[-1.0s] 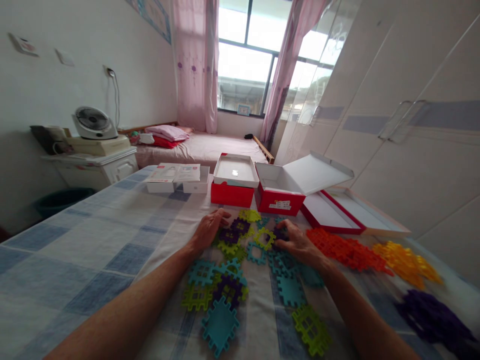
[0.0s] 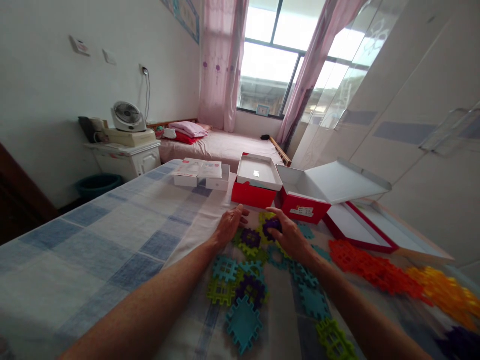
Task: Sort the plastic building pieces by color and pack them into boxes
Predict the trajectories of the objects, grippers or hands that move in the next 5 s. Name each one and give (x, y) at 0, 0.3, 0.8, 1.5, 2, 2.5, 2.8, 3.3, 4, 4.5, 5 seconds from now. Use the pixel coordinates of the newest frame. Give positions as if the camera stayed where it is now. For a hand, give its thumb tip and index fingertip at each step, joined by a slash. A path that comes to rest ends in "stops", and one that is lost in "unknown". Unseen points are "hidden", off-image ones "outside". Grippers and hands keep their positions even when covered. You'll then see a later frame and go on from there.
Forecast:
bunch of purple building pieces: (271, 228) (255, 236) (269, 235) (453, 341) hidden hidden hidden hidden hidden hidden hidden
purple square piece: (251, 291) (251, 291) (251, 291) (251, 291) (251, 291) (253, 296) (253, 280) (364, 285) hidden hidden hidden
bunch of lime green building pieces: (287, 248) (287, 248) (287, 248) (287, 248) (287, 248) (287, 248) (287, 248) (287, 248) (287, 248) (284, 246) (270, 225)
right hand: (272, 227)/(267, 213) (258, 233)/(255, 229) (269, 232)/(266, 220) (449, 338)/(434, 315) (338, 305)/(324, 282) (263, 309)/(246, 287) (263, 289)/(250, 280) (382, 303)/(365, 281) (348, 301)/(337, 283) (291, 255)/(286, 244) (271, 231)/(274, 235)

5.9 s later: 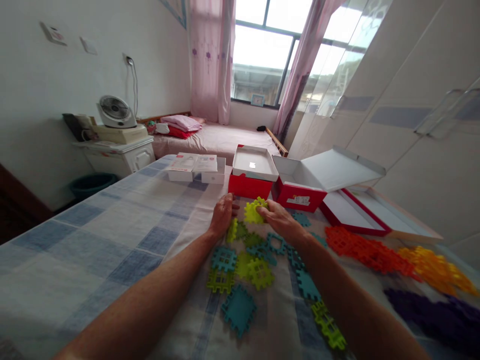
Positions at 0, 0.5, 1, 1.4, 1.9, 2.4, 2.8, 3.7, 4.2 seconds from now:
bunch of lime green building pieces: (256, 211) (252, 220) (239, 233) (248, 218) (260, 203) (251, 205) (252, 215) (254, 209) (259, 202)
left hand: (231, 193)/(237, 197) (231, 194)/(237, 199) (232, 194)/(238, 198) (230, 193)/(238, 198) (246, 205)/(248, 207) (247, 211)/(240, 194) (246, 218)/(251, 199) (254, 211)/(251, 202) (255, 209)/(250, 195)
right hand: (255, 209)/(260, 215) (256, 214)/(259, 220) (236, 243)/(244, 230) (247, 223)/(250, 214) (261, 209)/(263, 203) (259, 208)/(255, 201) (252, 236)/(249, 200) (243, 221)/(249, 194) (252, 209)/(253, 202)

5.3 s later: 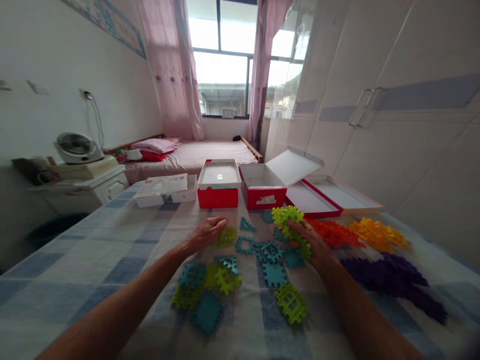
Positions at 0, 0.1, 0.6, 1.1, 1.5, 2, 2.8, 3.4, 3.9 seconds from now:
bunch of lime green building pieces: (289, 223) (290, 222) (285, 224) (375, 243) (447, 259) (434, 265) (437, 272) stops
lime green building piece: (226, 237) (226, 237) (227, 236) (223, 224) (222, 225) (214, 220) stops
small stack of lime green pieces: (223, 279) (223, 279) (223, 279) (223, 279) (223, 279) (223, 279) (223, 279) (224, 270) (290, 299)
lime green window piece: (291, 303) (291, 303) (291, 303) (291, 303) (291, 303) (291, 303) (291, 303) (291, 303) (295, 314)
teal triangle piece: (228, 264) (228, 264) (228, 264) (228, 264) (228, 264) (228, 264) (226, 250) (231, 250) (235, 250)
left hand: (227, 222)/(229, 226) (227, 226)/(227, 226) (228, 246)/(231, 234) (222, 230)/(225, 230) (220, 231)/(223, 227) (216, 224)/(216, 223) stops

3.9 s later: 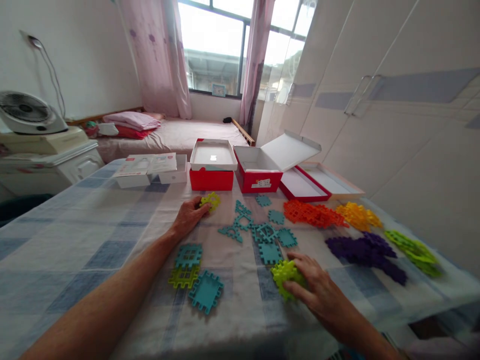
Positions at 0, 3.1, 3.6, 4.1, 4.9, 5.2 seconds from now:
lime green window piece: (184, 276) (231, 255) (230, 255) (236, 241) (229, 226) (225, 221)
teal window piece: (189, 255) (232, 242) (230, 244) hidden hidden hidden
teal solid square piece: (205, 292) (251, 260) stops
teal solid square piece: (287, 238) (287, 238) (287, 238) (287, 238) (269, 217) hidden
left hand: (214, 205)/(210, 209) (241, 270)/(238, 226) (223, 264)/(231, 230) (233, 241)/(237, 234) (225, 217)/(225, 222) (221, 213)/(221, 221)

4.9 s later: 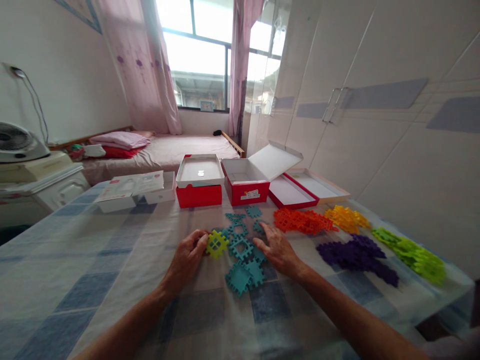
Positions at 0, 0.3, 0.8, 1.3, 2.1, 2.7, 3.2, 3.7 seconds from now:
lime green window piece: (216, 244) (212, 239) (226, 245) (386, 239) hidden hidden hidden hidden
left hand: (212, 235)/(213, 239) (207, 231)/(209, 238) (224, 236)/(220, 244) (241, 230)/(241, 226) (226, 226)/(228, 225) stops
right hand: (255, 238)/(259, 224) (249, 216)/(252, 207) (235, 244)/(229, 239) (400, 243)/(392, 235) (410, 257)/(415, 251) (424, 246)/(431, 250) (444, 251)/(425, 251) (447, 252)/(426, 254)

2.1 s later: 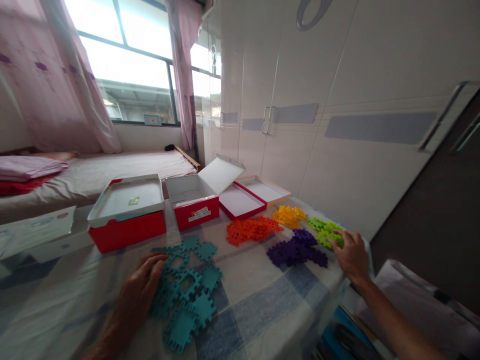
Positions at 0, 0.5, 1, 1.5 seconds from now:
right hand: (332, 238)/(335, 232) (338, 226)/(344, 227) (348, 227)/(340, 229) (351, 227)/(342, 232)

